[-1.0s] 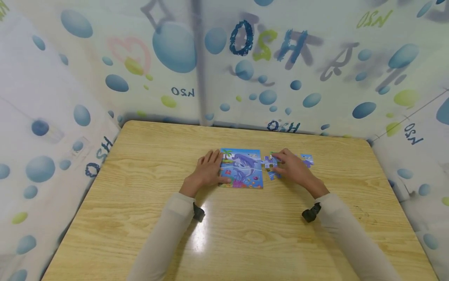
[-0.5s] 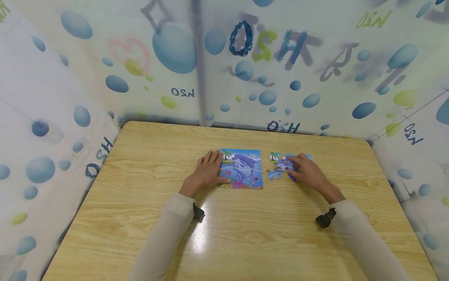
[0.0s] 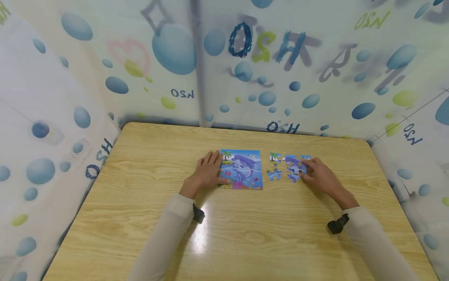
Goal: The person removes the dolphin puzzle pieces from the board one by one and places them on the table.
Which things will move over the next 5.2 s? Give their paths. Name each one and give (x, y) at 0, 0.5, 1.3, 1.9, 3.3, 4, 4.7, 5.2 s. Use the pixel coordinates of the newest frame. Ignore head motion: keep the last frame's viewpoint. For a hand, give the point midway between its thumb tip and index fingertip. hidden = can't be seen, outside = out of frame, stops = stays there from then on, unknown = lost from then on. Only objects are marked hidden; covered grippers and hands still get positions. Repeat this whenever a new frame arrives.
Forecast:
blue and purple dolphin puzzle piece: (297, 168) (309, 172) stops
corner puzzle piece with green seaweed and red fish: (227, 180) (227, 180) (227, 180) (227, 180) (227, 180) (229, 179) (229, 178) (256, 182)
right hand: (298, 169) (308, 172) (309, 175) (309, 170) (236, 177) (227, 180) (228, 180) (245, 183)

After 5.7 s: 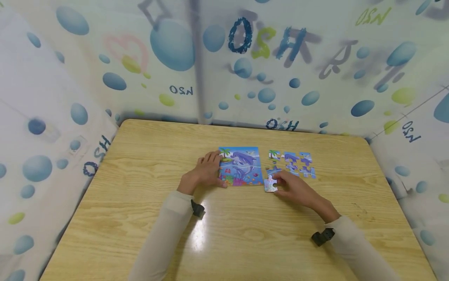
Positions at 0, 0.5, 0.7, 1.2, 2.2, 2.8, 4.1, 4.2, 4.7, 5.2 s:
edge puzzle piece with pink coral: (239, 181) (239, 181) (239, 181) (239, 181) (239, 181) (239, 179) (253, 178) (259, 179) (278, 184) (292, 187)
right hand: (269, 186) (275, 190) (275, 191) (275, 190) (245, 176) (239, 177) (256, 173) (261, 174) (280, 179) (294, 181)

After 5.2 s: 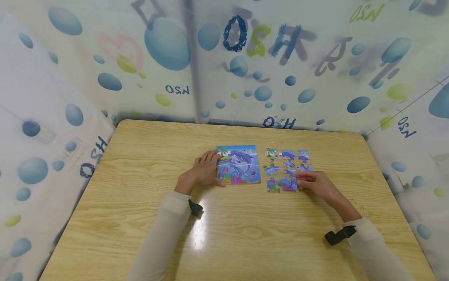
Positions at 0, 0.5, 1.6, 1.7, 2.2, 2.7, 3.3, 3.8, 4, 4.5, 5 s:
right hand: (292, 179) (295, 182) (296, 186) (296, 186) (295, 187) (282, 176) (255, 173) (247, 174) (247, 174) (249, 172) (253, 170)

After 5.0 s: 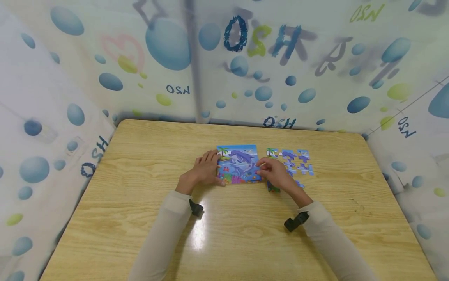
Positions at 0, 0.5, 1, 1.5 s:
blue corner puzzle piece with red fish: (254, 175) (265, 175) (283, 178) (303, 181)
right hand: (253, 170) (265, 172) (283, 175) (303, 177)

